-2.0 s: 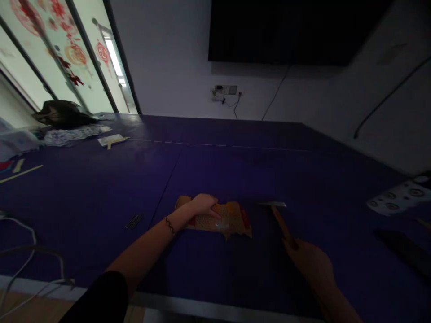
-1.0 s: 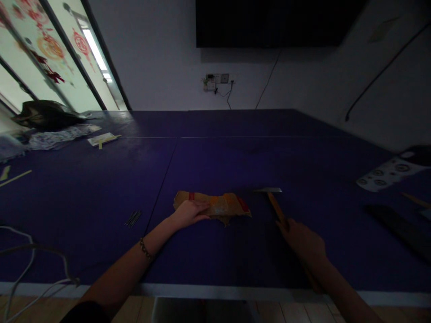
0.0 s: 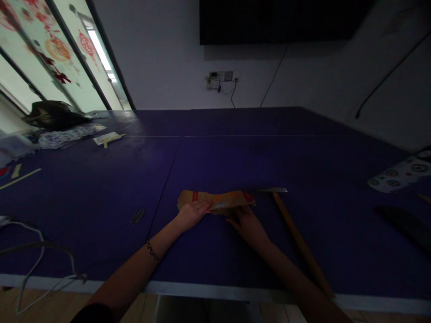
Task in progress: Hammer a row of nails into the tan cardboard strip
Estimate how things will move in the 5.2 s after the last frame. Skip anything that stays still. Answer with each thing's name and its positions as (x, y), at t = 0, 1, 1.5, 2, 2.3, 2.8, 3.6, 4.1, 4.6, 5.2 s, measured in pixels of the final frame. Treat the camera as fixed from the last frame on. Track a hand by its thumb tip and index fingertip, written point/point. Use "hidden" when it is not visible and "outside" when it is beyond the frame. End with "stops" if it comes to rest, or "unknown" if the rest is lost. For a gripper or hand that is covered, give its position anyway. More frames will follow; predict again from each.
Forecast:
small metal nail: hidden hidden hidden hidden hidden hidden (149, 232) (160, 229) (209, 211) (221, 203)
left hand: (209, 212)/(212, 203) (212, 219)/(214, 211) (212, 219)/(213, 212) (194, 206)/(197, 203) (145, 222)/(148, 218) (151, 235)/(148, 225) (147, 241)/(153, 234) (160, 238)/(162, 232) (207, 212)/(208, 212) (222, 206)/(223, 205)
right hand: (228, 218)/(229, 207) (233, 219)/(234, 203) (221, 214)/(214, 201) (219, 215)/(213, 205) (219, 215)/(213, 205) (219, 215)/(213, 205) (219, 215)/(213, 205) (219, 215)/(213, 205) (219, 214)/(212, 203) (220, 216)/(224, 191)

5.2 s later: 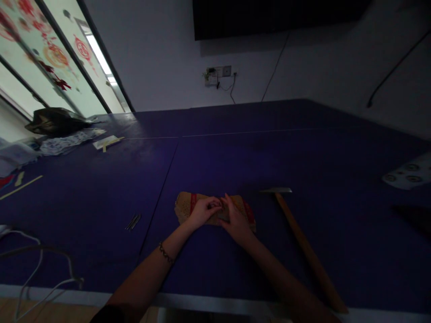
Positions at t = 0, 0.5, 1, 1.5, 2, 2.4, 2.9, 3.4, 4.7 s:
wooden-handled hammer: (301, 238) (301, 238) (301, 238) (299, 237) (305, 232) (260, 257) (241, 249) (238, 248) hidden
right hand: (220, 219)/(223, 193) (220, 220)/(220, 198) (225, 213)/(225, 196) (296, 244)/(302, 239) (298, 235)/(303, 240) (254, 282)/(255, 273) (238, 279)/(237, 269) (236, 279)/(235, 276) unknown

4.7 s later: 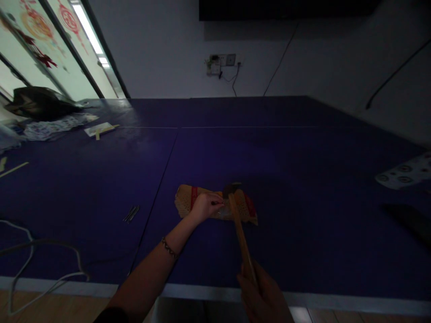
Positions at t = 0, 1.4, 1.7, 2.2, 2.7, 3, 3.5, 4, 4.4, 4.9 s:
wooden-handled hammer: hidden (252, 242) (276, 236) (276, 240) (274, 238) (272, 238) (272, 238) (271, 238) (269, 237) (265, 238)
small metal nail: hidden hidden hidden hidden hidden hidden hidden (144, 228) (137, 228) (193, 209)
left hand: (223, 206)/(224, 208) (224, 206)/(226, 207) (224, 208)/(224, 202) (222, 209)/(220, 199) (167, 205)/(170, 201) (140, 233)/(139, 223) (144, 235)/(143, 223) (143, 236)/(146, 230) (137, 237)/(142, 228) (190, 210)/(190, 210)

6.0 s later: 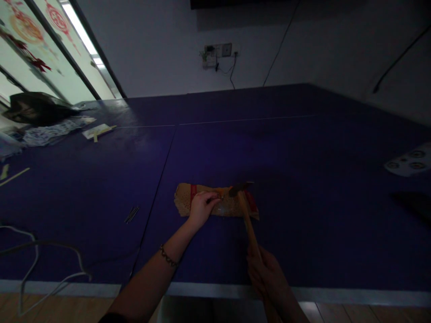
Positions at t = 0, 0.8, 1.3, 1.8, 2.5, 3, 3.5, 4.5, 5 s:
wooden-handled hammer: (253, 240) (252, 240) (252, 240) (252, 240) (252, 240) (252, 240) (252, 240) (239, 242) (238, 242)

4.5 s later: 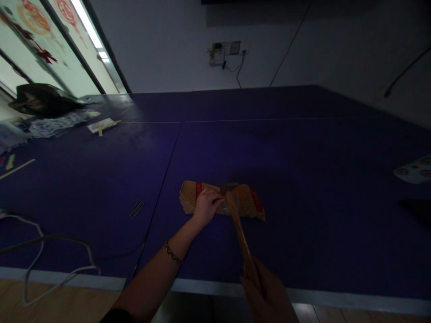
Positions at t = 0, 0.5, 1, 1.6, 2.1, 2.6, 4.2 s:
wooden-handled hammer: (243, 242) (242, 242) (249, 242) (250, 243) (247, 243) (268, 234) (265, 232)
left hand: (223, 200)/(222, 204) (223, 200)/(223, 202) (224, 201)/(224, 201) (227, 201)/(227, 199) (227, 201)/(227, 200) (225, 202)/(221, 189) (153, 231)/(145, 218)
right hand: (240, 273)/(238, 261) (240, 272)/(238, 265) (244, 271)/(241, 268) (245, 271)/(241, 269) (245, 269)/(242, 263) (260, 249)/(259, 250) (257, 248)/(257, 248)

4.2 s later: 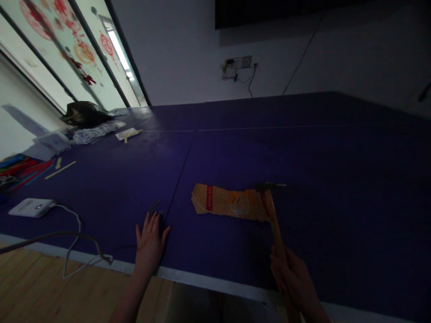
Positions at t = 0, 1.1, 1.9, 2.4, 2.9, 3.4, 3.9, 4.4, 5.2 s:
wooden-handled hammer: (277, 239) (276, 237) (273, 239) (264, 243) (262, 243) (262, 242) (262, 243) (264, 242) (246, 242)
small metal nail: hidden (164, 223) (227, 194) (229, 199) stops
left hand: (168, 228)/(161, 216) (165, 228)/(169, 226) (227, 194)/(226, 193) (229, 201)/(229, 200) (228, 203)/(228, 202) (230, 203)/(232, 203) (230, 203)/(230, 205) stops
right hand: (268, 253)/(269, 254) (269, 253)/(267, 254) (266, 255)/(263, 254) (262, 258)/(260, 266) (261, 259)/(259, 266) (261, 259)/(259, 266) (260, 259)/(259, 265) (261, 257)/(260, 264) (243, 271)/(241, 268)

